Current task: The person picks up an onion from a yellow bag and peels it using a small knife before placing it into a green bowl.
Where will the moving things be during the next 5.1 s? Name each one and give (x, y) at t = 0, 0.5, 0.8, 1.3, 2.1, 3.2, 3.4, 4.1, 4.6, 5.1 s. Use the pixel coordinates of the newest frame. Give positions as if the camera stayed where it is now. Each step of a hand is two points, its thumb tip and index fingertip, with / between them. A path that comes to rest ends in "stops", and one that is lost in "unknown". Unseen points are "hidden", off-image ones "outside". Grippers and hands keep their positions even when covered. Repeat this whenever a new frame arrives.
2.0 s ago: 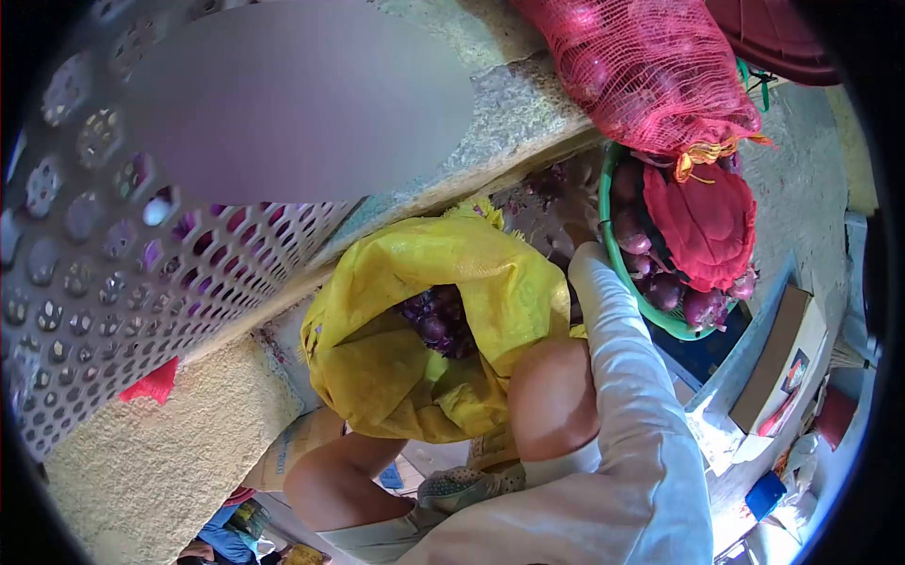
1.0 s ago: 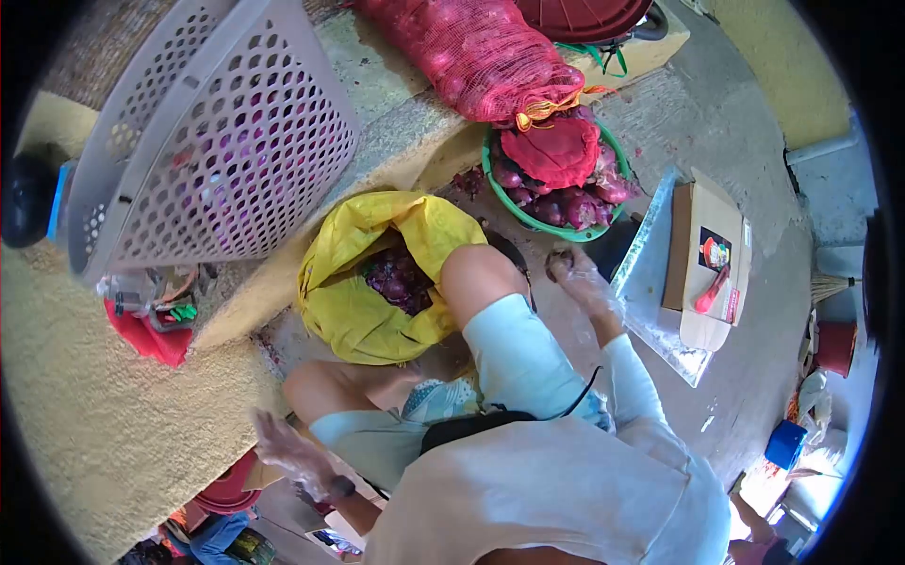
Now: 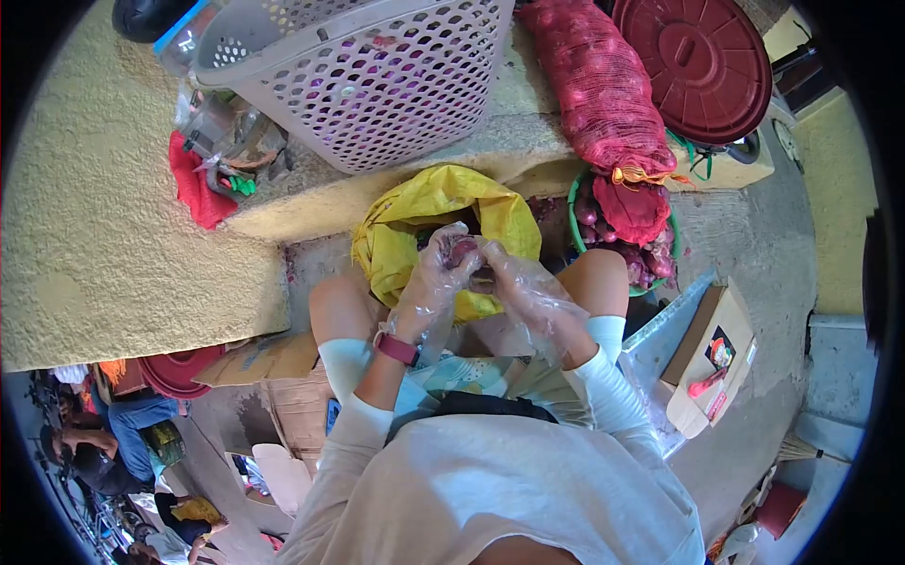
red onion: (460, 251) (416, 184) (417, 179) (409, 178) (410, 188) (401, 198) (395, 200) (404, 197) stops
pink utility knife: (707, 381) (707, 381) (707, 381) (707, 381) (704, 384) (447, 174) (442, 171) (441, 178) (442, 178) (440, 169)
yellow sack: (441, 226) (458, 248) (458, 257) (458, 259) stops
left hand: (480, 259)/(466, 230) (406, 162)/(427, 171) (400, 161)/(427, 168) (392, 159)/(409, 165) (404, 177)/(411, 173) (376, 183)/(397, 186) (369, 184)/(391, 185) (382, 179)/(406, 180) stops
right hand: (490, 244)/(463, 255) (482, 187)/(495, 181) (486, 214)/(498, 202) (490, 206)/(498, 202) (706, 367)/(711, 385) (458, 193)/(448, 189) (454, 190)/(444, 189) (457, 203)/(449, 188) (456, 193)/(445, 187) (415, 190)/(428, 181)

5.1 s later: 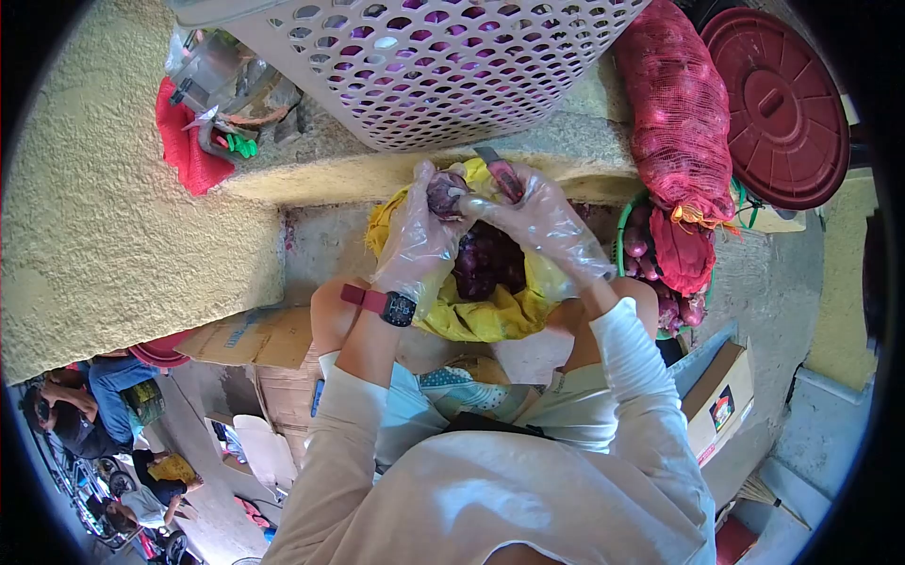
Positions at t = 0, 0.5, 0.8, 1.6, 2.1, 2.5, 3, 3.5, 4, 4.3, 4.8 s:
red onion: (447, 194) (460, 198) (448, 192) (456, 199) (444, 194) (446, 199) (456, 211) (460, 222) (459, 217) (455, 212) (459, 206)
pink utility knife: (503, 177) (501, 177) (511, 173) (494, 171) (502, 170) (491, 188) (494, 202) (495, 213) (495, 209) stops
left hand: (416, 166)/(447, 172) (446, 170)/(469, 174) (424, 165)/(450, 175) (446, 183)/(466, 183) (431, 169)/(445, 178) (426, 168)/(452, 177) (448, 174)/(480, 186) (456, 184)/(486, 210) (450, 186)/(476, 200) (443, 186)/(472, 194) (450, 175)/(468, 180)
right hand: (470, 201)/(484, 187) (486, 197)/(489, 194) (486, 193)/(487, 195) (475, 193)/(477, 200) (481, 183)/(483, 193) (466, 214)/(483, 194) (474, 233)/(499, 204) (476, 250)/(509, 213) (473, 236)/(508, 212) stops

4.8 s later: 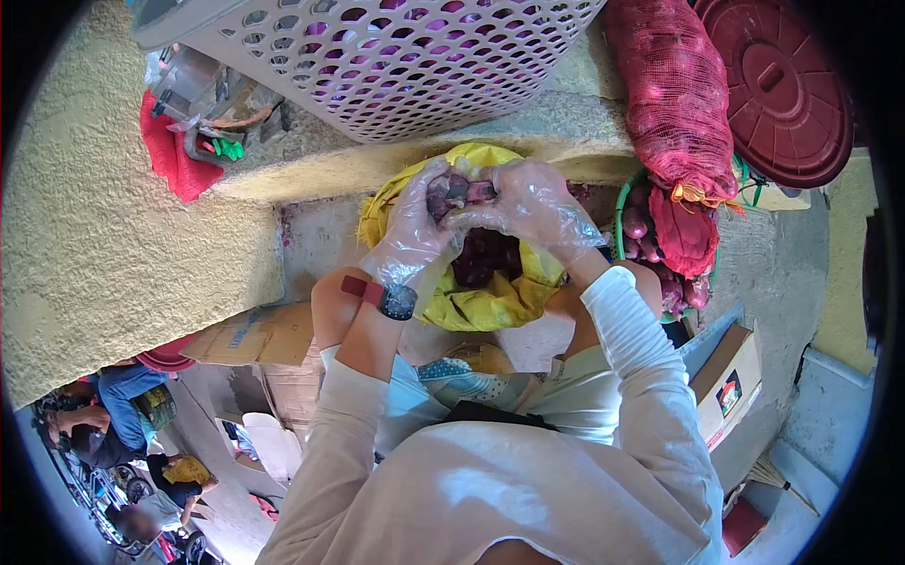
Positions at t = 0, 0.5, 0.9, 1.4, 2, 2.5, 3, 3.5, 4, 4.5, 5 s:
red onion: (445, 195) (442, 188) (442, 192) (446, 193) (438, 186) (413, 183) (423, 185) (427, 183) (413, 182) (411, 183) (430, 180)
pink utility knife: (479, 191) (481, 187) (475, 193) (479, 190) (474, 184) (456, 192) (462, 191) (465, 190) (454, 196) (453, 197) (469, 181)
left hand: (434, 164)/(453, 168) (422, 159)/(444, 162) (425, 164)/(451, 172) (427, 154)/(459, 168) (417, 157)/(441, 157) (369, 171)/(408, 157) (370, 156)/(421, 161) (376, 148)/(427, 150) (364, 155)/(409, 155) (364, 158)/(410, 153) (399, 153)/(436, 152)
right hand: (454, 225)/(497, 197) (456, 216)/(490, 201) (449, 224)/(489, 209) (453, 222)/(488, 202) (446, 210)/(483, 206) (425, 207)/(461, 218) (433, 222)/(471, 215) (433, 220)/(475, 213) (425, 202)/(451, 222) (426, 201)/(457, 228) (436, 203)/(472, 201)

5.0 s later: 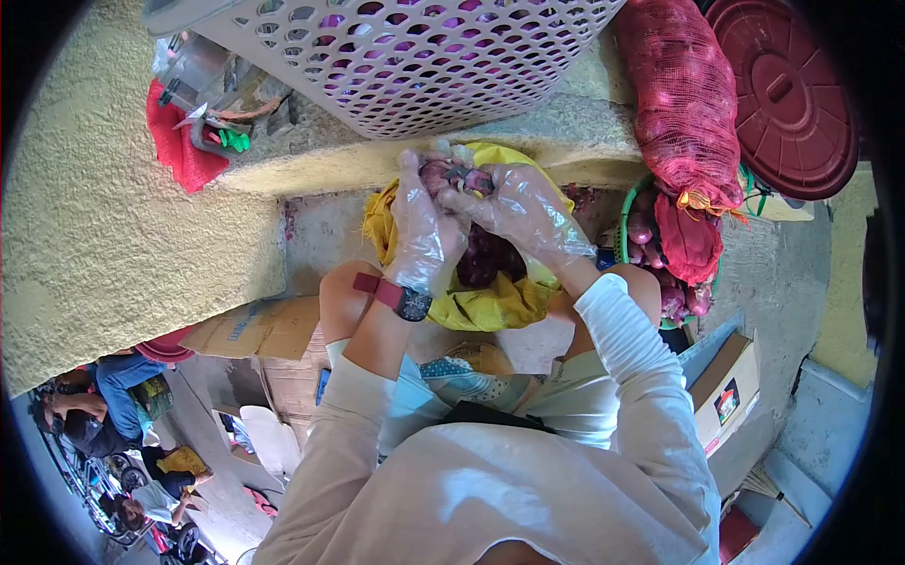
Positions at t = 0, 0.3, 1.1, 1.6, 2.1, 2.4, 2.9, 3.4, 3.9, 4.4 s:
red onion: (438, 178) (431, 177) (416, 183) (420, 182) (413, 184) (414, 184) (398, 182) (431, 174) (451, 179) (449, 188)
pink utility knife: (478, 181) (471, 187) (460, 191) (462, 192) (461, 194) (461, 178) (492, 189) (496, 160) (502, 150) (490, 158)
left hand: (408, 150)/(445, 150) (392, 151)/(427, 149) (370, 165)/(410, 156) (382, 158)/(424, 147) (367, 167)/(406, 155) (370, 164)/(408, 152) (362, 162)/(394, 155) (399, 146)/(424, 138) (427, 148)/(442, 152) (434, 159)/(446, 163)
right hand: (445, 201)/(480, 200) (440, 192)/(469, 213) (431, 194)/(460, 219) (431, 195)/(462, 221) (432, 204)/(468, 220) (443, 177)/(464, 214) (477, 197)/(508, 202) (462, 191)/(488, 172) (465, 170)/(485, 160) (456, 193)/(468, 180)

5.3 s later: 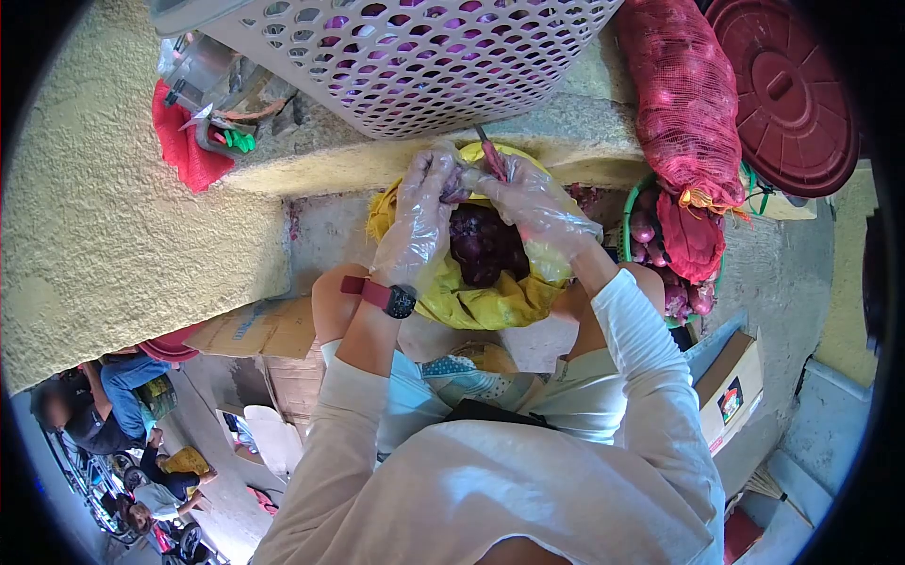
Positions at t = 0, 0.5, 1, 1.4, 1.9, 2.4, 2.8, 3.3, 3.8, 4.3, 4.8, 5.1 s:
red onion: (454, 184) (439, 182) (425, 181) (439, 184) (440, 183) (430, 176) (413, 178) (441, 183) (431, 182) (444, 197) stops
pink utility knife: (492, 157) (480, 175) (493, 170) (490, 168) (495, 164) (497, 165) (494, 178) (492, 168) (483, 169) (486, 183) stops
left hand: (442, 159)/(449, 157) (416, 153)/(430, 150) (391, 158)/(423, 159) (403, 154)/(432, 152) (408, 153)/(431, 157) (406, 152)/(430, 162) (383, 159)/(418, 160) (421, 152)/(455, 163) (388, 151)/(433, 156) (406, 148)/(448, 166) (415, 147)/(453, 174) (417, 145)/(459, 174)
right hand: (466, 176)/(475, 184) (460, 197)/(485, 210) (458, 191)/(459, 186) (470, 193)/(476, 195) (476, 192)/(483, 195) (478, 188)/(477, 195) (471, 211)/(488, 214) (458, 195)/(472, 173) (458, 190)/(469, 190) (468, 219)/(488, 190) (461, 226)/(493, 186) (461, 222)/(496, 196)

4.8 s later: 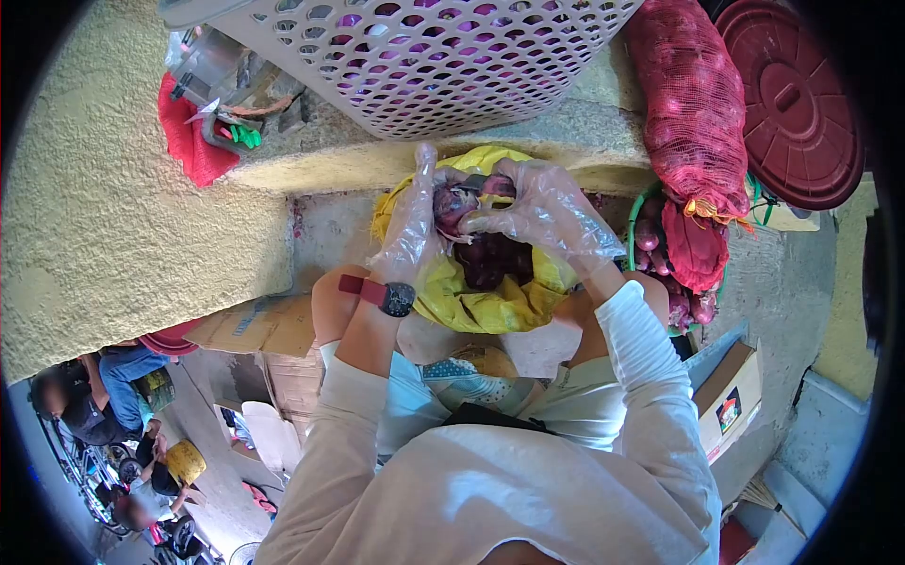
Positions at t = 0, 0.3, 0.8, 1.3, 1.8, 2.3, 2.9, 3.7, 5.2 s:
red onion: (454, 208) (453, 206) (452, 202) (453, 205) (452, 205) (454, 200) (459, 206) (457, 206) (470, 192)
pink utility knife: (495, 186) (493, 192) (494, 216) (491, 193) (491, 213) (496, 197) (497, 196) (493, 216) (498, 214)
left hand: (423, 149)/(460, 177) (426, 147)/(466, 178) (419, 147)/(461, 178) (427, 149)/(464, 181) (419, 147)/(460, 178) (418, 148)/(459, 175) (435, 148)/(479, 192) (430, 148)/(472, 183) (453, 167)/(476, 176)
right hand: (468, 230)/(500, 191) (468, 226)/(503, 201) (477, 245)/(505, 220) (470, 217)/(502, 205) (471, 231)/(490, 211) (478, 240)/(501, 203) (477, 238)/(508, 199) (475, 243)/(507, 222) (479, 237)/(507, 208)

